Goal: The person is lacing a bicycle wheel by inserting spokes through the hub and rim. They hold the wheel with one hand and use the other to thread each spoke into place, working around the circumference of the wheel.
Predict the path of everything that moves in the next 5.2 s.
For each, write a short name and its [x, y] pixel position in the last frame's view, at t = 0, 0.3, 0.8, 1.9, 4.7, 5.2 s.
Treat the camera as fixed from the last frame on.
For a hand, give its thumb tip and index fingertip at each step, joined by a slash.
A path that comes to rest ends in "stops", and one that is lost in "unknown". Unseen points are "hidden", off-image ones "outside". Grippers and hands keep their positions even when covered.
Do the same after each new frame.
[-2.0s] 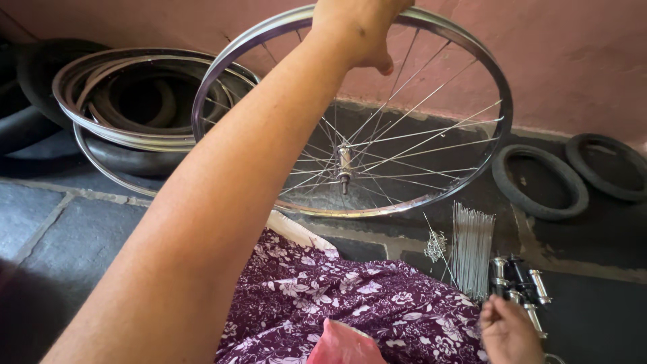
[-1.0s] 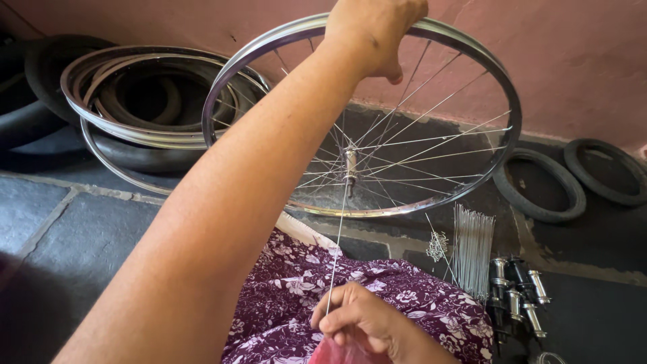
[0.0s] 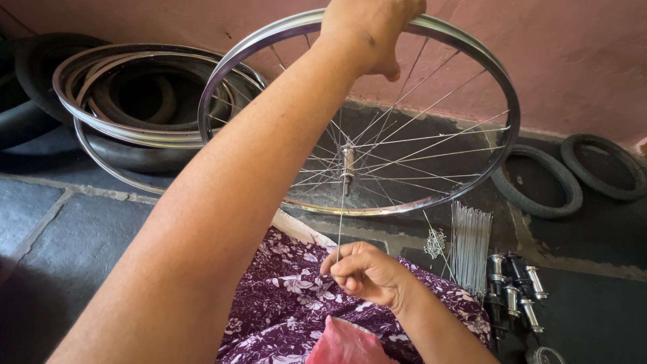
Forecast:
thin steel spoke: [342, 214] [342, 217] [345, 220] [347, 157] hidden hidden
left hand: [392, 77]/[408, 19] [390, 77]/[406, 18] [393, 77]/[410, 19] [394, 64]/[392, 27] unknown
right hand: [336, 271]/[327, 271] [338, 272]/[329, 271] [342, 273]/[336, 273] [347, 206]/[361, 178] [442, 263]/[450, 264] [483, 272]/[489, 276]

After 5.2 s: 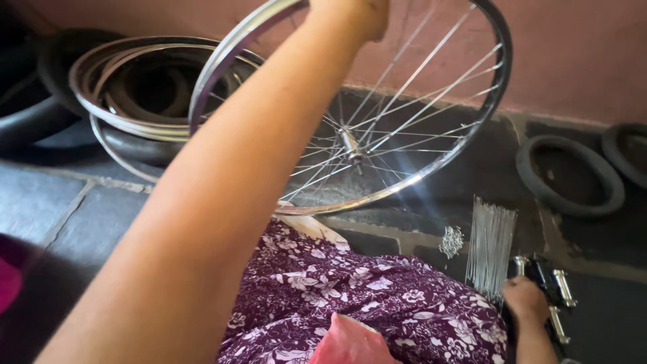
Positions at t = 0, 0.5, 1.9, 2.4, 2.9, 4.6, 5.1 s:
spoked bicycle wheel: hidden [347, 113] [365, 116] hidden hidden hidden hidden
thin steel spoke: [495, 248] [376, 213] [357, 175] [348, 180] hidden hidden hidden
right hand: [506, 273]/[512, 276] [407, 269]/[405, 249] [363, 213]/[366, 196] [339, 225]/[344, 186] [401, 213]/[418, 199] [377, 223]/[372, 219] [402, 240]/[400, 236]

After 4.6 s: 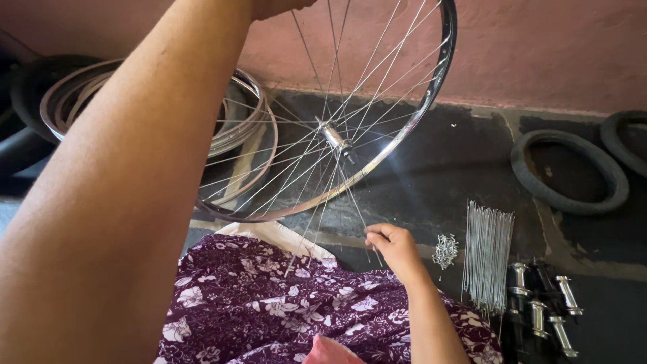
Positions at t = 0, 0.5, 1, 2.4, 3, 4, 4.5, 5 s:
spoked bicycle wheel: hidden hidden [335, 111] [322, 119] [318, 115] [310, 130] [284, 139] [297, 137]
right hand: [369, 233]/[365, 229] [396, 250]/[394, 246] [330, 231]/[333, 214] [313, 252]/[313, 246] [350, 247]/[350, 230] [357, 262]/[354, 243] [356, 266]/[351, 250] [368, 275]/[355, 251]

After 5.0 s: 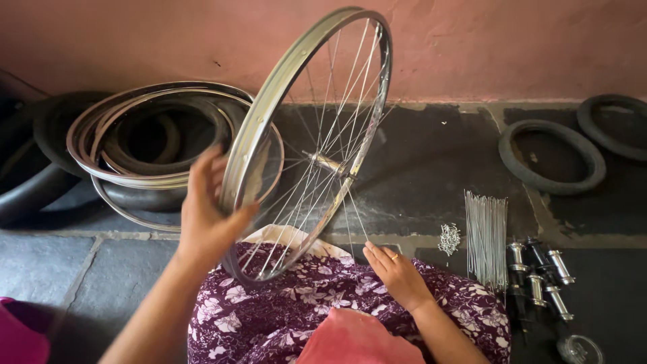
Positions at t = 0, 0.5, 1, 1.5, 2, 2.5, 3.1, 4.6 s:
spoked bicycle wheel: [310, 152] [330, 129] [324, 125] [318, 145] [318, 144] [317, 146] [320, 147] [319, 155]
thin steel spoke: hidden hidden hidden [386, 149] [406, 120] [345, 105] [353, 107] [321, 150]
left hand: [254, 199]/[215, 150] [327, 40]/[319, 7] [317, 28]/outside [280, 106]/[270, 58] [293, 100]/[280, 53] [297, 87]/[285, 49] [295, 101]/[284, 60] [297, 161]/[310, 123]
right hand: [380, 268]/[366, 248] [369, 275]/[344, 258] [388, 241]/[384, 228] [365, 152]/[376, 152] [372, 140]/[395, 125] [345, 139]/[340, 100] [348, 127]/[351, 122] [313, 147]/[304, 139]

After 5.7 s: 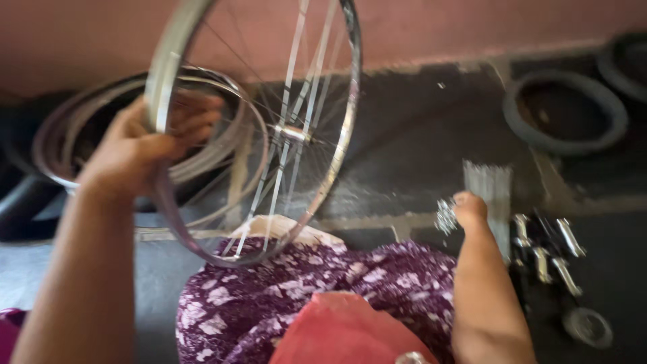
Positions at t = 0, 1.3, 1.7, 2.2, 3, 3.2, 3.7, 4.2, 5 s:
spoked bicycle wheel: [265, 116] [278, 114] [300, 129] [330, 142] [340, 155] [337, 154] [340, 157] [333, 161] [330, 160]
thin steel spoke: [233, 119] [248, 123] hidden hidden hidden hidden [357, 183] stops
small metal spoke nipple: hidden hidden hidden hidden [367, 321] [375, 300] [413, 204] [382, 194] [379, 192]
left hand: [172, 151]/[197, 100] [194, 163]/[228, 109] [287, 160]/[293, 114] [367, 199]/[366, 161] [377, 205]/[382, 208] [374, 193]/[377, 191] [382, 191]/[386, 192] [382, 191]/[389, 187] [379, 191]/[386, 184]
right hand: [451, 198]/[448, 188] [438, 181]/[439, 173] [404, 222]/[400, 215] [356, 293]/[354, 286] [371, 322]/[368, 316] [388, 316]/[386, 310] [421, 211]/[423, 200] [387, 202]/[383, 194] [385, 210]/[379, 199]

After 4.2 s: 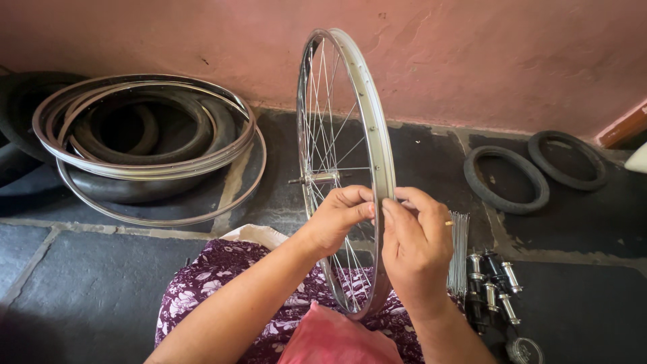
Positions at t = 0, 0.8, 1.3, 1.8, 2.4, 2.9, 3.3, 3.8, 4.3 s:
small metal spoke nipple: [385, 203] [382, 201] [382, 219] hidden hidden hidden hidden hidden hidden
left hand: [375, 208]/[380, 207] [372, 209]/[378, 204] [374, 215]/[386, 215] [371, 220]/[383, 218] [369, 222]/[378, 217] [370, 220]/[380, 220] [370, 221]/[379, 220] [374, 209]/[389, 210] [364, 187]/[372, 182]
right hand: [387, 211]/[387, 202] [384, 218]/[383, 206] [389, 239]/[380, 222] [374, 286]/[402, 248] [360, 298]/[397, 272] [358, 299]/[392, 272] stops

